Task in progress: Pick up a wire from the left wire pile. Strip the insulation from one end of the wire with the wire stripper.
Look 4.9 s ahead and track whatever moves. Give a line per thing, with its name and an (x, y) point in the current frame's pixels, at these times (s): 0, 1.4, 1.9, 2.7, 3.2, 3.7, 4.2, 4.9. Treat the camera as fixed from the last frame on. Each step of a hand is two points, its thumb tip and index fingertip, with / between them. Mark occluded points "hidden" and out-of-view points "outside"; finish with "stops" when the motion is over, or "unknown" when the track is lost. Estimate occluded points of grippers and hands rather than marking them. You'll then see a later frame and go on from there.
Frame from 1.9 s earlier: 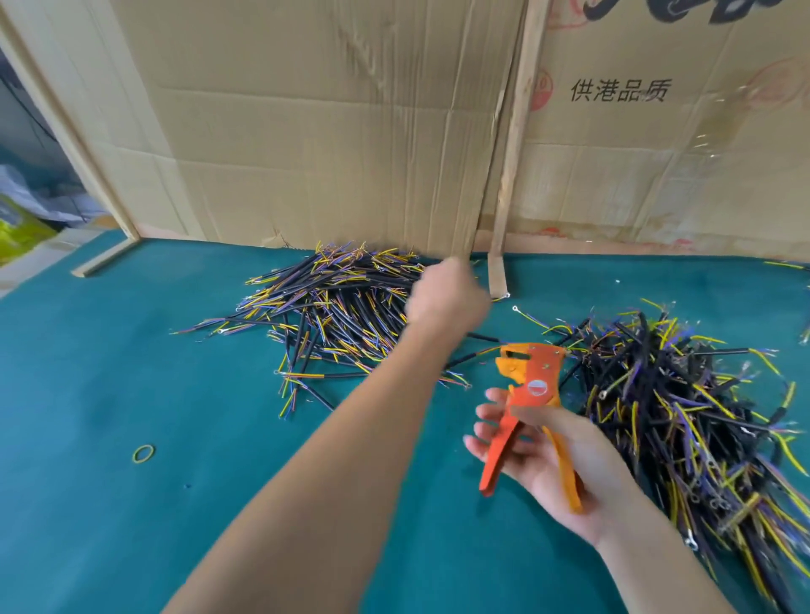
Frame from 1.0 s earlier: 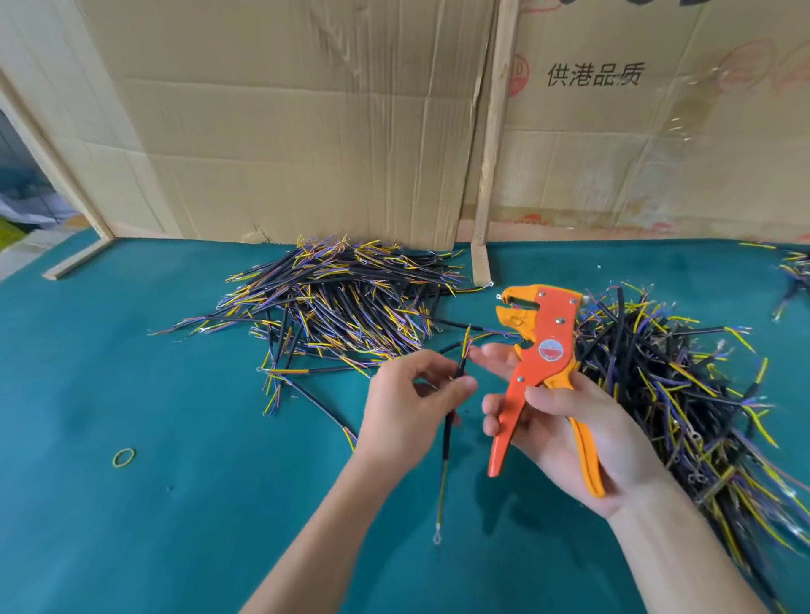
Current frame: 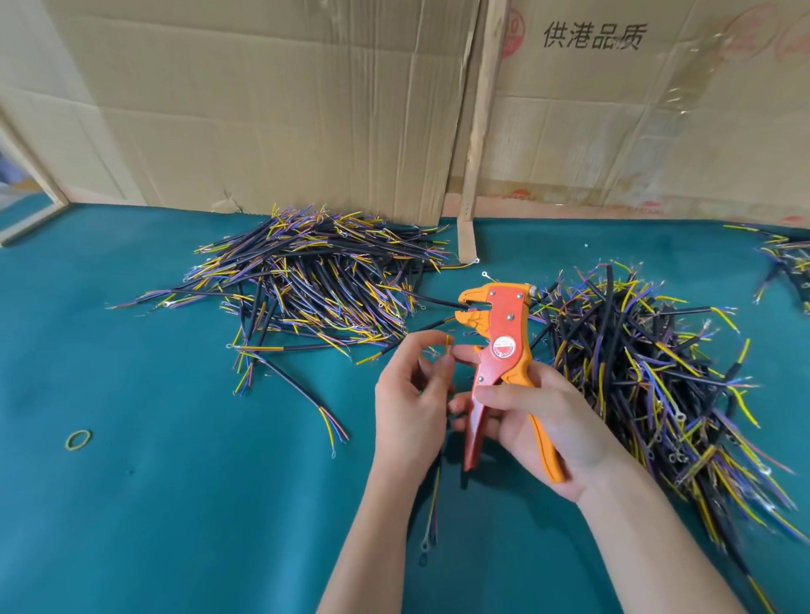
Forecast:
orange wire stripper: (504, 361) (524, 352) (511, 359) (495, 366) (492, 366) (496, 364) (502, 361) (488, 384)
black cable with colored leads: (442, 443) (436, 416) (430, 418) (426, 421) (420, 419) (421, 425) (419, 428) (382, 401)
left hand: (443, 354)/(450, 345) (446, 365)/(443, 376) (446, 358)/(426, 384) (437, 358)/(445, 371) (428, 355)/(437, 366) (428, 359)/(443, 355) (433, 368)/(430, 363) (408, 352)/(412, 357)
right hand: (472, 396)/(448, 358) (492, 379)/(475, 342) (482, 390)/(460, 357) (468, 398)/(447, 356) (467, 400)/(446, 361) (470, 393)/(449, 356) (478, 389)/(452, 358) (456, 408)/(433, 394)

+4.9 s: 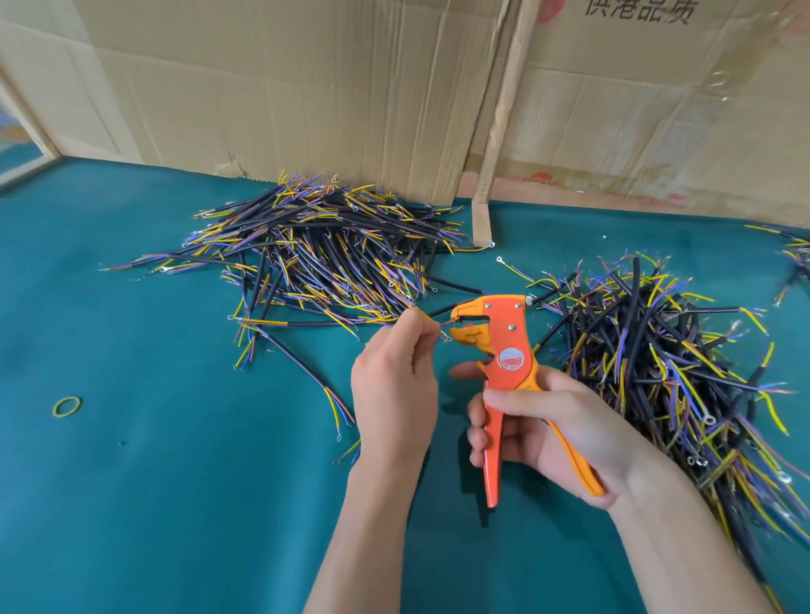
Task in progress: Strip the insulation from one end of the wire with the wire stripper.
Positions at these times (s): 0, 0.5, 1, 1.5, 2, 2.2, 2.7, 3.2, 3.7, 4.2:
orange wire stripper: (511, 372) (519, 374) (523, 371) (525, 362) (547, 344) (551, 342) (545, 345) (548, 345) (540, 348) (539, 349)
black cable with colored leads: (395, 384) (398, 381) (400, 380) (409, 376) (413, 374) (412, 375) (412, 376) (421, 373) stops
left hand: (424, 335)/(429, 340) (432, 338)/(438, 346) (433, 339)/(439, 344) (431, 341)/(432, 306) (453, 331)/(461, 335) (447, 326)/(460, 339) (452, 349)/(464, 339) (459, 352)/(463, 321) (459, 350)/(471, 326) (458, 348)/(472, 331)
right hand: (477, 396)/(450, 379) (481, 395)/(456, 391) (483, 390)/(463, 393) (480, 385)/(461, 381) (500, 373)/(486, 333) (502, 369)/(494, 325) (504, 368)/(489, 329) (512, 363)/(490, 327) (507, 372)/(485, 340) (507, 369)/(481, 341)

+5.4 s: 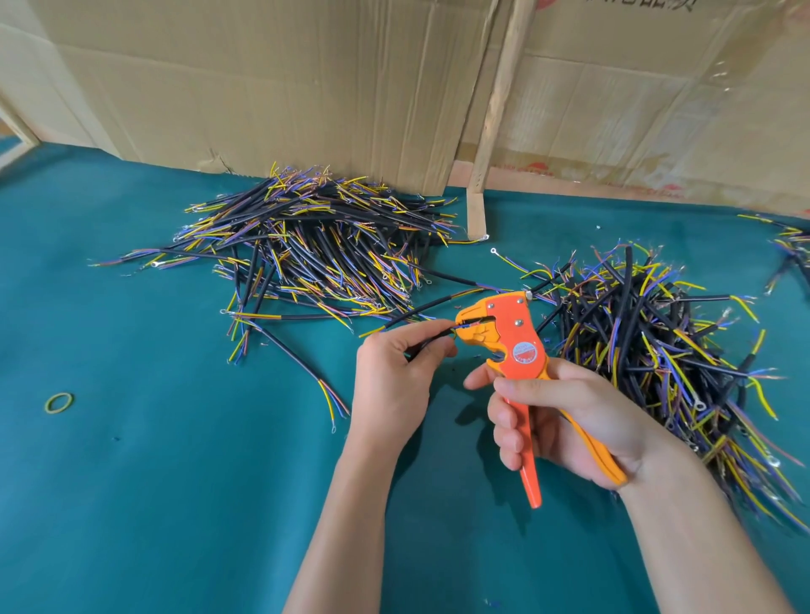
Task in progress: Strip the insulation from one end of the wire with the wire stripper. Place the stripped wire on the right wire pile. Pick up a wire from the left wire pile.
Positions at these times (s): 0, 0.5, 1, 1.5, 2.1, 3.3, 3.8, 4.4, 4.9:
orange wire stripper: (525, 366) (522, 361) (529, 350) (550, 336) (571, 331) (513, 347) (530, 340) (555, 332) (584, 325)
black cable with colored leads: (404, 361) (403, 360) (403, 359) (416, 371) (388, 367) hidden hidden hidden hidden
black cable with colored leads: hidden hidden hidden hidden hidden hidden (424, 344) (484, 400) (485, 390)
left hand: (442, 340)/(458, 326) (441, 340)/(456, 324) (444, 333)/(457, 328) (469, 345)/(475, 356) (434, 326)/(440, 341) (334, 257)/(313, 256) (420, 318)/(427, 327) (497, 371)/(494, 395) (492, 396)/(493, 376)
right hand: (490, 390)/(462, 391) (483, 378)/(460, 383) (490, 371)/(464, 364) (512, 348)/(489, 332) (539, 335)/(505, 315) (487, 367)/(455, 349) (506, 356)/(465, 340) (546, 346)/(476, 327) (567, 333)/(500, 306)

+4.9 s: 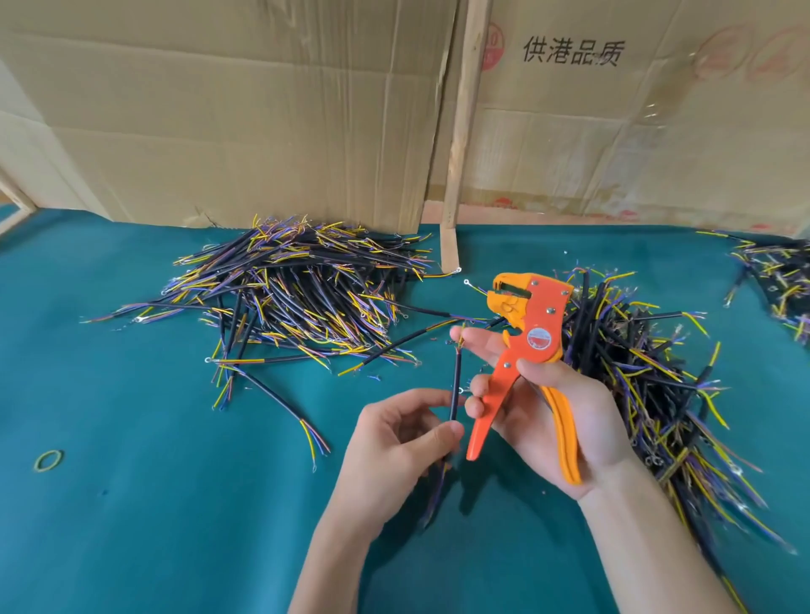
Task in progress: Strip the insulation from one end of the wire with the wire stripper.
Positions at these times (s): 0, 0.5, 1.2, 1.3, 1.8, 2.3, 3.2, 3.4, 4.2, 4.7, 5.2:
orange wire stripper: (535, 353) (522, 360) (571, 341) (580, 339) (595, 338) (512, 366) (487, 379) (488, 375) (501, 372) (475, 388) (487, 386)
black cable with colored leads: (452, 420) (439, 409) (475, 375) (486, 365) (506, 367) (451, 403) (434, 431) (432, 437) (399, 437) (398, 438) (390, 430)
left hand: (460, 426)/(461, 406) (445, 408)/(448, 393) (455, 434)/(455, 441) (461, 430)/(452, 447) (451, 452)/(465, 453) (436, 388)/(449, 370) (396, 370)/(396, 373) (420, 385)/(397, 379) (407, 385)/(398, 384) (410, 398)/(415, 393) (401, 395)/(407, 396)
right hand: (518, 363)/(462, 340) (500, 375)/(454, 345) (558, 340)/(500, 312) (567, 336)/(510, 308) (587, 333)/(522, 304) (493, 384)/(440, 347) (468, 398)/(421, 367) (470, 390)/(423, 360) (478, 393)/(438, 358) (444, 413)/(418, 378) (458, 404)/(427, 380)

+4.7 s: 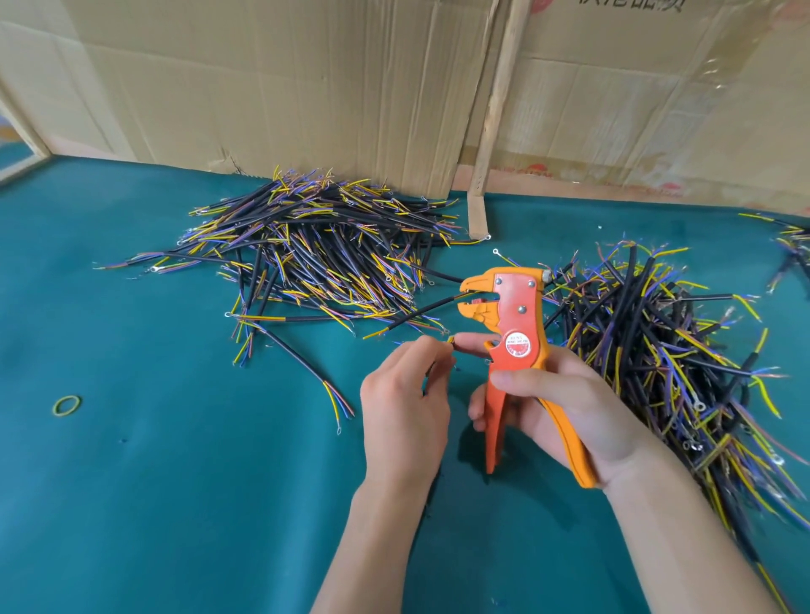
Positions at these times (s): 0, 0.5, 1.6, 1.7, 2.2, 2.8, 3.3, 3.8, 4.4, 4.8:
orange wire stripper: (518, 358) (530, 357) (506, 374) (498, 377) (544, 344) (498, 369) (502, 366) (516, 351) (501, 356) (503, 355)
black cable with colored leads: (428, 405) (419, 396) (424, 400) (423, 400) (400, 402) (397, 403) (397, 403) (396, 398) (397, 401) (406, 405)
left hand: (441, 366)/(448, 360) (431, 362)/(439, 363) (435, 368)/(447, 367) (435, 367)/(445, 367) (413, 346)/(415, 347) (418, 348)/(417, 346) (419, 346)/(418, 346) (413, 345)/(413, 345) (417, 352)/(416, 353) (432, 372)/(438, 365)
right hand: (485, 382)/(455, 345) (500, 374)/(464, 348) (479, 400)/(461, 380) (475, 405)/(471, 384) (514, 360)/(484, 335) (461, 392)/(439, 373) (457, 379)/(438, 389) (475, 374)/(465, 368) (467, 377)/(452, 365) (472, 385)/(453, 350)

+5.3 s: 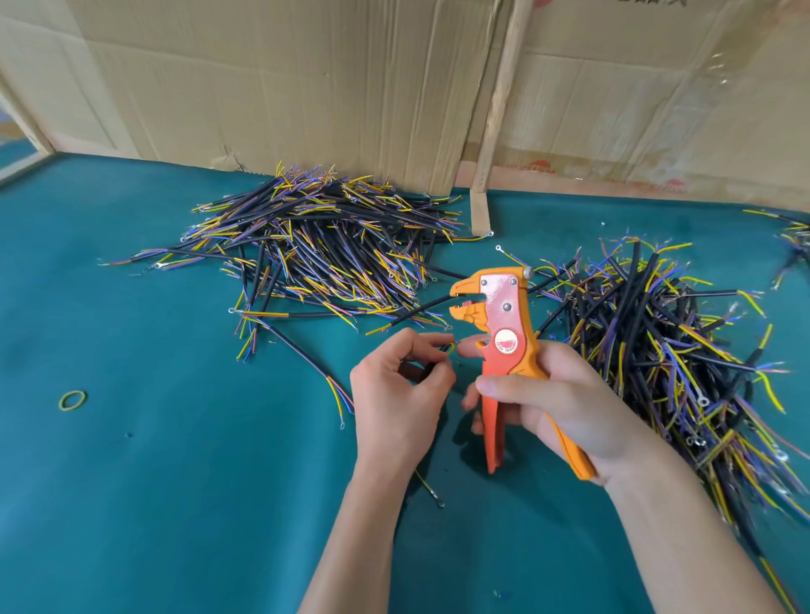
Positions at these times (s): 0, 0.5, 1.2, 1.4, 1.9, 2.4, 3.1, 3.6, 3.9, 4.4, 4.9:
orange wire stripper: (508, 354) (495, 361) (504, 359) (504, 358) (502, 362) (519, 351) (507, 361) (495, 375) (528, 351) (497, 370) (507, 375)
black cable with colored leads: (413, 403) (414, 397) (416, 396) (416, 397) (414, 399) (412, 400) (422, 397) (424, 398) (400, 390) (400, 385) (412, 389)
left hand: (439, 369)/(443, 373) (438, 364)/(438, 368) (440, 355)/(433, 365) (443, 355)/(434, 365) (443, 352)/(430, 365) (448, 353)/(433, 365) (437, 363)/(438, 366) (438, 364)/(434, 370) (407, 345)/(412, 354) (418, 342)/(407, 355) (421, 354)/(424, 357)
right hand: (477, 385)/(461, 353) (469, 392)/(498, 398) (476, 379)/(456, 352) (475, 378)/(453, 347) (477, 381)/(449, 355) (491, 366)/(457, 342) (482, 385)/(456, 360) (469, 399)/(453, 377) (500, 365)/(475, 350) (472, 387)/(444, 379) (476, 413)/(452, 389)

